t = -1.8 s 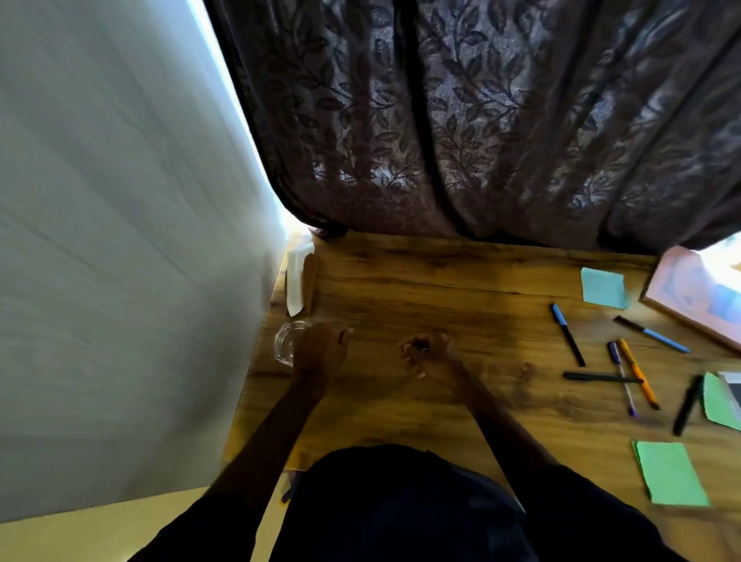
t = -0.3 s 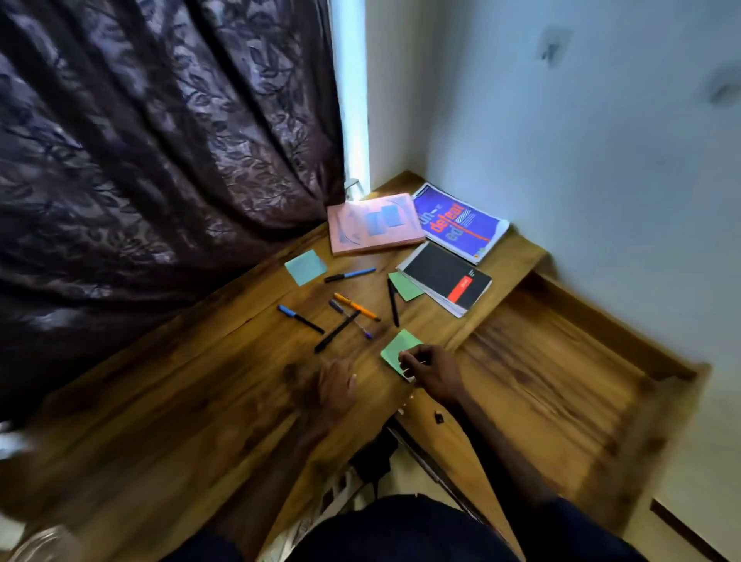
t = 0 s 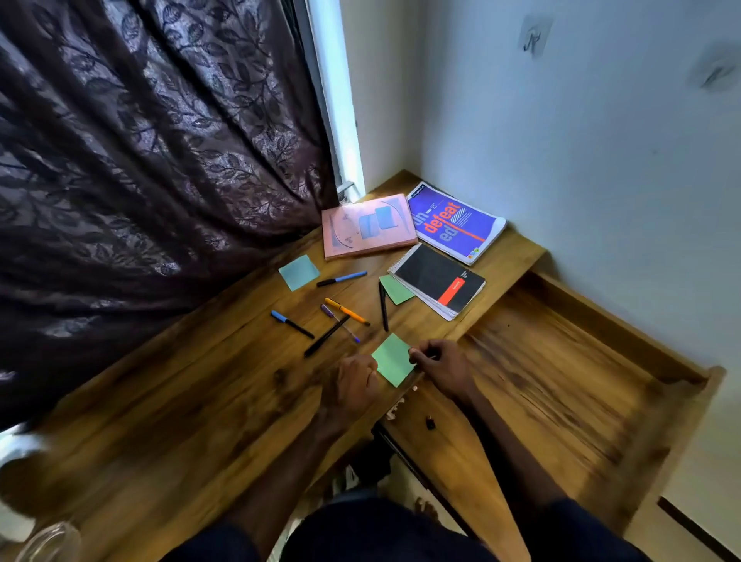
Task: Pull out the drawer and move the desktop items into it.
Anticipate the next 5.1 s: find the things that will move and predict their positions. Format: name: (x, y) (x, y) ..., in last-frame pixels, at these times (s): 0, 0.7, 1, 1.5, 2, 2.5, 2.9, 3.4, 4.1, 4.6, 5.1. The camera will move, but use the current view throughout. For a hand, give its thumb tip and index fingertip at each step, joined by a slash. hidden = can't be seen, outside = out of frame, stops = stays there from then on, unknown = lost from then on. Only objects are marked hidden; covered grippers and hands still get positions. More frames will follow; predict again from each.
pink book: (368, 226) (368, 226) (369, 231) (367, 227) (390, 233) (516, 277) (580, 342) (557, 340) (552, 347) (553, 346) (559, 336)
left hand: (373, 369)/(374, 362) (384, 284)/(383, 284) (382, 232)/(381, 240) (373, 228)/(373, 234) (383, 242)/(384, 252) (450, 256)/(456, 275) (510, 307)/(507, 295) (526, 350)/(530, 346) (507, 363)/(500, 338) (509, 365)/(504, 349) (510, 352)/(516, 340)
right hand: (412, 350)/(412, 358) (413, 287)/(412, 294) (406, 263)/(404, 267) (403, 260)/(401, 263) (417, 236)/(419, 238) (538, 303)/(546, 302) (605, 380)/(612, 380) (585, 369)/(590, 371) (561, 406)/(574, 397) (563, 404)/(584, 405) (548, 377)/(564, 370)

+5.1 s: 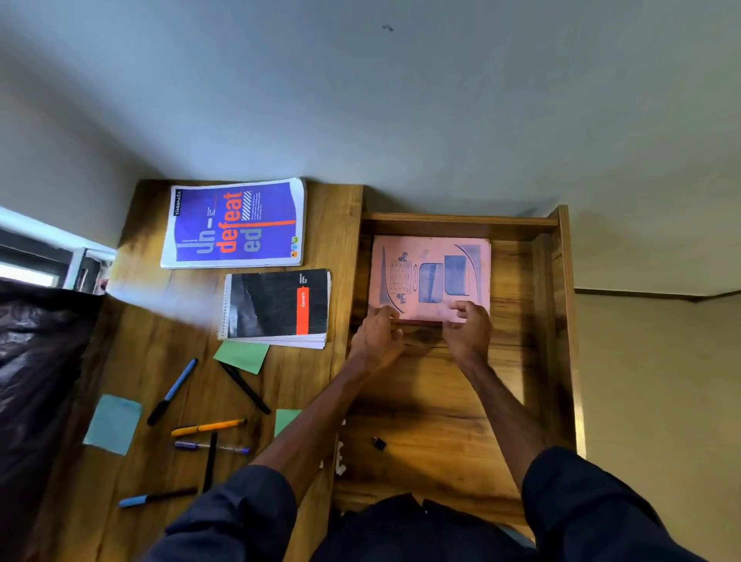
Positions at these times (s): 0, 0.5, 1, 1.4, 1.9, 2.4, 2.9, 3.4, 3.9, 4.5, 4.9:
pink book: (430, 278) (417, 290) (417, 290) (417, 290) (417, 290) (417, 290) (417, 290) (417, 290) hidden hidden hidden
purple 'undefeated' book: (235, 224) (235, 224) (235, 224) (228, 223) (233, 221) (263, 254) (369, 239) (468, 278) (440, 280) (434, 279) (434, 283)
left hand: (398, 333)/(396, 313) (290, 310)/(289, 302) (203, 290)/(202, 290) (201, 243)/(196, 251) (207, 238)/(207, 244) (221, 278)/(227, 278) (270, 287)/(297, 294) (385, 304)/(387, 307) (394, 316)/(384, 316) (396, 319)/(387, 317) (402, 322)/(382, 313)
right hand: (444, 324)/(453, 307) (347, 296)/(351, 282) (279, 275)/(283, 253) (283, 275)/(282, 255) (290, 256)/(299, 243) (309, 272)/(317, 252) (415, 269)/(429, 251) (516, 313)/(528, 295) (488, 293)/(498, 283) (479, 290)/(495, 282) (481, 323)/(498, 311)

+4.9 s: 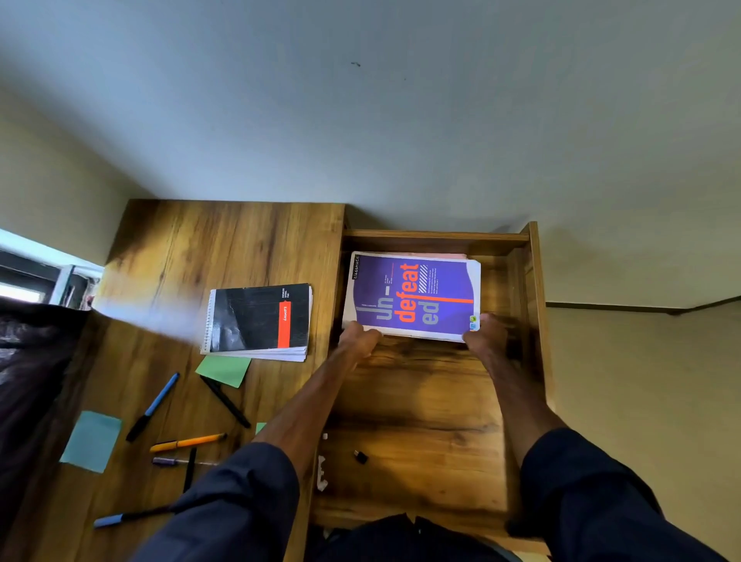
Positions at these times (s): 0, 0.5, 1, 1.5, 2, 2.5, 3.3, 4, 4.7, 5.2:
black spiral notepad: (258, 320) (258, 320) (258, 320) (258, 320) (258, 320) (260, 315) (321, 300) (393, 376) (386, 371) (387, 370)
left hand: (382, 335)/(364, 326) (381, 341)/(378, 329) (378, 345)/(374, 328) (302, 343)/(301, 340) (228, 335)/(200, 332) (217, 322)/(195, 324) (259, 317)/(255, 312) (365, 409)/(360, 389) (365, 408)/(358, 391) (368, 396)/(367, 381)
right hand: (458, 334)/(475, 323) (459, 320)/(477, 309) (450, 328)/(467, 311) (341, 334)/(336, 326) (304, 348)/(302, 333) (301, 346)/(307, 329) (352, 319)/(366, 299) (422, 389)/(423, 374) (414, 396)/(421, 393) (406, 376)/(411, 365)

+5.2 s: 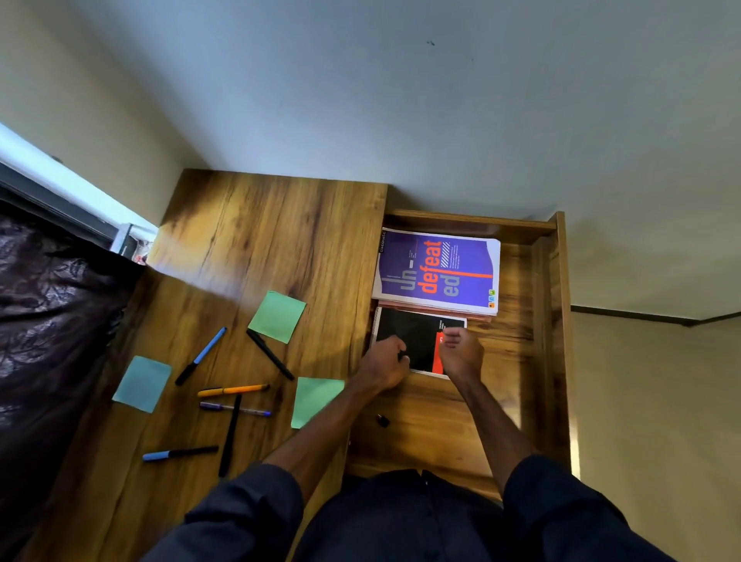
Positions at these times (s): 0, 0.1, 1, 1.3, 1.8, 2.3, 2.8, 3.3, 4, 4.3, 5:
green sticky note pad: (277, 316) (277, 316) (267, 319) (276, 322) (329, 339) (361, 362) (376, 365) (484, 348) (507, 343) stops
green sticky note pad: (316, 402) (316, 402) (316, 402) (316, 402) (325, 406) (327, 405) (333, 400) (420, 359) (452, 362) (458, 363) (486, 371)
left hand: (406, 358)/(404, 346) (399, 345)/(400, 334) (250, 351)/(255, 343) (257, 354)/(260, 345) (326, 415)/(314, 371) (326, 412)/(315, 368) (338, 392)/(322, 377) (407, 364)/(398, 354) (441, 374)/(429, 362) (447, 373)/(433, 361) (462, 379)/(456, 373)
right hand: (440, 344)/(445, 334) (428, 324)/(432, 317) (277, 324)/(294, 294) (287, 329)/(301, 305) (336, 350)/(349, 325) (364, 374)/(380, 348) (383, 375)/(388, 363) (487, 371)/(486, 360) (510, 352)/(515, 362) (512, 354)/(522, 363) (498, 383)/(503, 379)

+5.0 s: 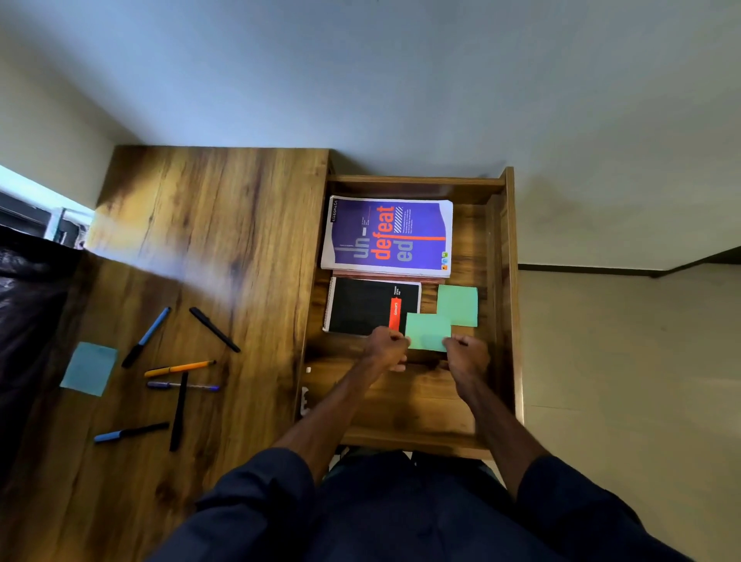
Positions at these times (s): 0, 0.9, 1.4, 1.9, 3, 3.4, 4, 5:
green sticky note pad: (427, 331) (453, 345) (461, 351) stops
blue sticky note pad: (89, 369) (89, 369) (89, 369) (89, 369) (89, 369) (89, 369) (100, 369) (291, 342)
left hand: (407, 341)/(403, 336) (405, 356)/(405, 355) (400, 361)/(402, 360) (396, 363)/(398, 360) (179, 399)/(184, 392) (75, 410)/(65, 404) (95, 388)/(60, 382) (267, 364)/(265, 363)
right hand: (443, 342)/(449, 339) (428, 363)/(442, 340) (439, 375)/(447, 354) (440, 369)/(448, 350) (218, 370)/(209, 369) (122, 399)/(131, 394) (115, 402)/(132, 399) (308, 357)/(310, 356)

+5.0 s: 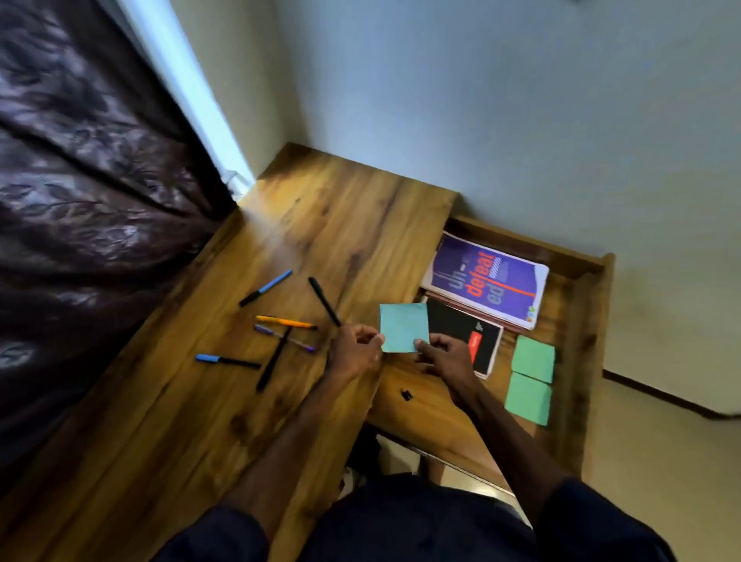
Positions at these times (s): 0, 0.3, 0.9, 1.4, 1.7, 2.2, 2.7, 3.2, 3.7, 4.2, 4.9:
blue sticky note pad: (404, 327) (489, 384) (526, 441) (526, 441) (527, 444) (532, 441) (532, 441) hidden hidden hidden hidden
left hand: (383, 336)/(377, 336) (458, 375)/(460, 374) (497, 401)/(497, 400) (487, 402)/(486, 402) (480, 406)/(479, 406) (468, 396)/(469, 398) (346, 359)/(354, 361) (294, 361)/(297, 359) (276, 364)/(279, 370) (281, 371)/(279, 375) (274, 361)/(265, 354)
right hand: (417, 344)/(417, 344) (498, 403)/(500, 406) (535, 453)/(544, 451) (498, 448)/(507, 428) (498, 467)/(522, 428) (491, 418)/(485, 407) (390, 353)/(380, 348) (350, 340)/(343, 337) (304, 335)/(300, 335) (332, 318)/(329, 315) (327, 314)/(331, 302)

